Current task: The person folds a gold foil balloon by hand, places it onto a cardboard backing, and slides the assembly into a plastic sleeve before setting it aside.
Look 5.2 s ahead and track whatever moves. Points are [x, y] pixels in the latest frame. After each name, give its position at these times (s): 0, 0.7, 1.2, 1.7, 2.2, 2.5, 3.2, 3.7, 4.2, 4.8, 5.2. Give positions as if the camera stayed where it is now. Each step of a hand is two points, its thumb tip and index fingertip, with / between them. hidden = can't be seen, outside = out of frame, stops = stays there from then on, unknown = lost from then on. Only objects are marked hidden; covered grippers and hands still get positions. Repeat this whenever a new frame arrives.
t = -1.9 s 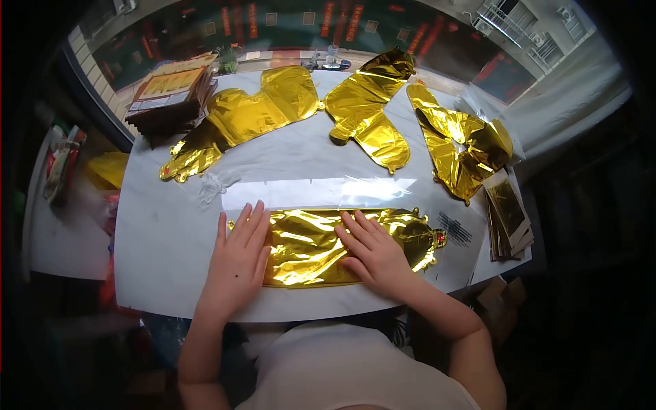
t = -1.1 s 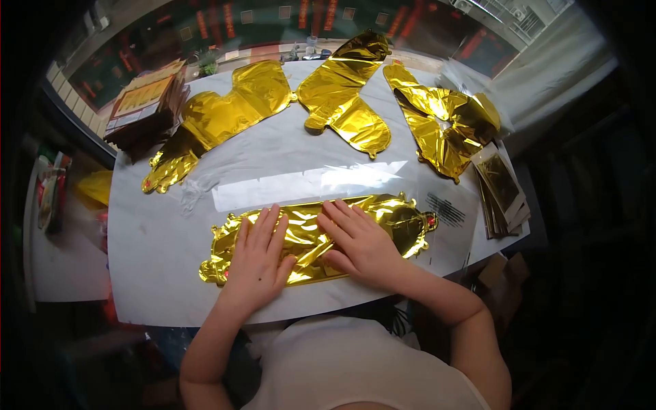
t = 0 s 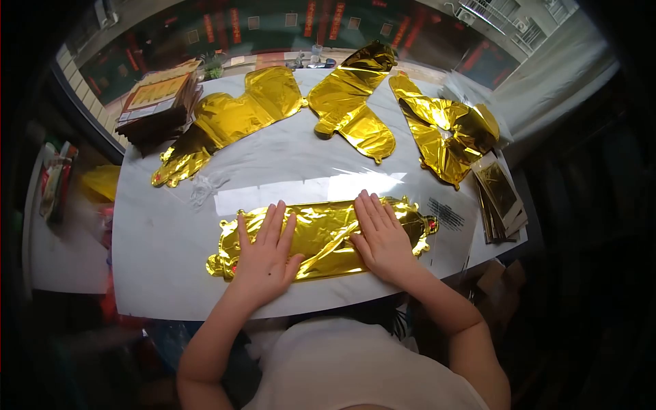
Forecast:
folded gold foil balloon: [320, 239] [310, 240] [300, 245] [300, 245] [300, 245] [300, 245] [309, 238] [312, 239] [308, 234] [361, 232] [381, 233]
FALL printed cardboard backing: [159, 90] [159, 90] [155, 99] [160, 75] [346, 227] [362, 240] [356, 238] [358, 238] [359, 238] [348, 192] [351, 194]
left hand: [297, 257]/[290, 216] [148, 173]/[148, 152] [150, 116]/[149, 120] [125, 106]/[120, 107] [259, 259]/[256, 235] [206, 264]/[193, 254] [213, 266]/[203, 274] [220, 266]/[205, 267] [214, 258]/[205, 262] [426, 242]/[424, 236] [339, 250]/[327, 209]
right hand: [352, 238]/[359, 200] [366, 236]/[368, 200] [392, 248]/[383, 213] [399, 278]/[363, 247] [381, 267]/[390, 223] [397, 266]/[409, 234] [369, 267]/[374, 230] [370, 268]/[368, 238] [370, 267]/[369, 237] [377, 269]/[384, 245] [373, 271]/[373, 254]

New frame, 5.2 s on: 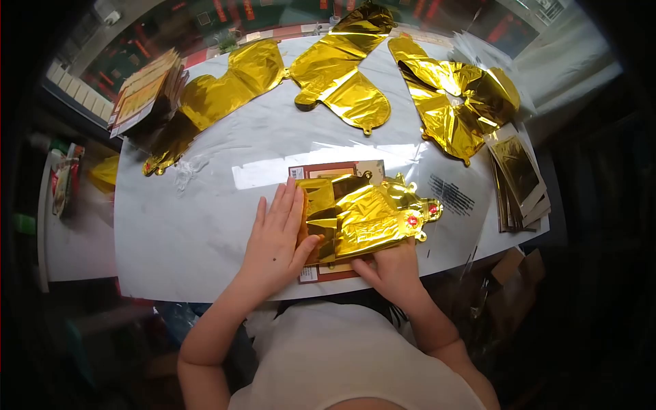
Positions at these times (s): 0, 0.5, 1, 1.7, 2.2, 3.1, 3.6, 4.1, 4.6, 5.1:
folded gold foil balloon: [361, 217] [363, 219] [369, 218] [371, 220] [371, 222] [394, 216] [399, 214] [409, 210] [409, 210] [393, 222]
FALL printed cardboard backing: [336, 170] [343, 172] [346, 172] [345, 173] [345, 272] [326, 232] [331, 225] [339, 223] stops
left hand: [313, 235]/[299, 190] [324, 246]/[309, 194] [333, 240]/[325, 192] [328, 237]/[326, 189] [329, 238]/[336, 193] [300, 196]/[335, 195] [298, 204]/[329, 203] [297, 221]/[286, 164] [339, 259]/[360, 222] [343, 256]/[360, 221]
right hand: [355, 260]/[357, 240] [364, 259]/[364, 237] [362, 259]/[363, 239] [365, 257]/[364, 238] [353, 295]/[360, 256] [359, 266]/[339, 246] [346, 283]/[346, 244] [361, 263]/[358, 238] [382, 255]/[377, 225] [396, 225]/[394, 203]

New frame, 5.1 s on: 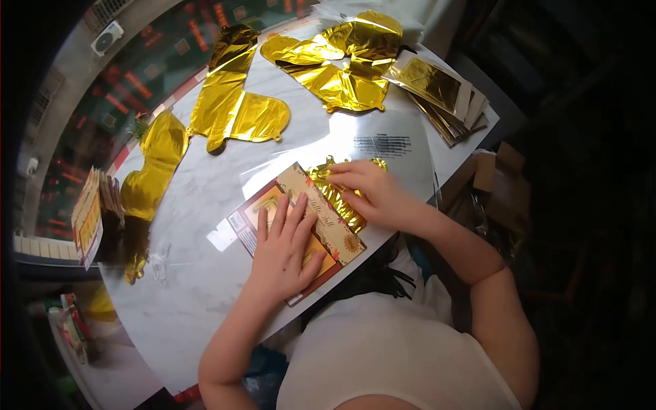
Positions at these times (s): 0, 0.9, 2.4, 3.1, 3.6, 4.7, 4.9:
folded gold foil balloon: [338, 200] [349, 197] [321, 225] [309, 213] [315, 217] stops
right hand: [344, 200]/[331, 183] [333, 189]/[340, 170] [284, 177]/[294, 193] [324, 184]/[312, 176] [307, 179]/[291, 170] [302, 165]/[296, 163] [326, 186]/[315, 179]

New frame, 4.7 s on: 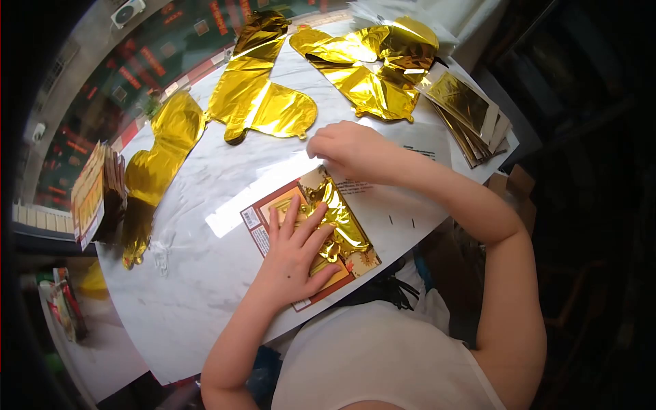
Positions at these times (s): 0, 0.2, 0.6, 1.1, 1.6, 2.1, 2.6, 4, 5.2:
left hand: [335, 267]/[331, 227] [335, 267]/[338, 225] [335, 267]/[345, 227] [337, 266]/[346, 232] [336, 266]/[351, 232] [334, 266]/[348, 233] [336, 267]/[344, 235] stops
right hand: [326, 169]/[320, 165] [350, 194]/[339, 185] [339, 198]/[324, 177] [333, 175]/[325, 171] [329, 176]/[328, 175] [318, 170]/[316, 170] [340, 214]/[327, 189] [318, 166]/[321, 169] [318, 179]/[321, 176]

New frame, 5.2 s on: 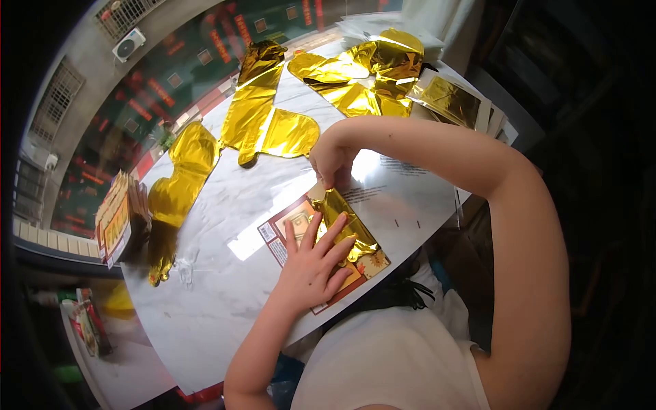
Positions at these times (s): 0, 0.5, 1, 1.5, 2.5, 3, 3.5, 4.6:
folded gold foil balloon: [346, 225] [347, 226] [333, 230] [323, 238] [322, 240] [320, 245] [346, 216] [357, 220]
FALL printed cardboard backing: [323, 244] [320, 244] [314, 250] [286, 289] [242, 302] [241, 306] [295, 269] [308, 253]
left hand: [348, 270]/[351, 239] [349, 270]/[349, 240] [352, 281]/[336, 245] [297, 345]/[302, 321] [347, 269]/[318, 235] [304, 339]/[265, 302] [340, 316]/[315, 284] [340, 222]/[320, 194]
right hand: [326, 192]/[329, 189] [334, 183]/[324, 168] [346, 233]/[331, 204] [346, 234]/[331, 203] [346, 238]/[327, 208] [347, 273]/[330, 201] [366, 224]/[363, 203] [348, 207]/[331, 181]

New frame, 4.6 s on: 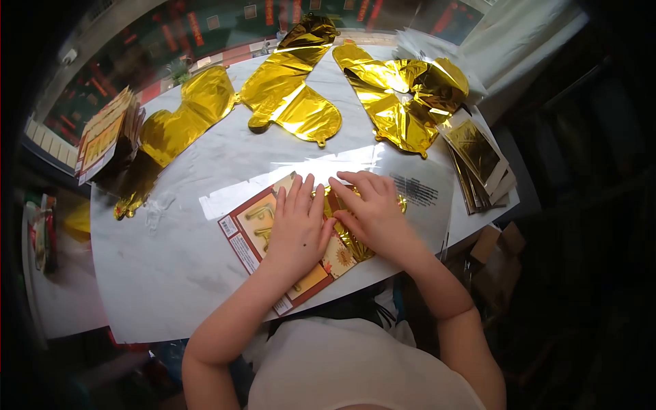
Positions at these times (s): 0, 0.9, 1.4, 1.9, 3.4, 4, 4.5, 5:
folded gold foil balloon: [348, 228] [345, 230] [344, 225] [344, 222] [355, 222] [360, 225] [364, 222] [367, 221]
FALL printed cardboard backing: [287, 242] [281, 242] [281, 241] hidden [304, 241] stops
right hand: [344, 211]/[338, 180] [336, 209]/[333, 185] [337, 206]/[343, 185] [344, 200]/[346, 187] [347, 201]/[335, 187] [351, 196]/[347, 182] [346, 201]/[351, 182] [345, 206]/[353, 193]

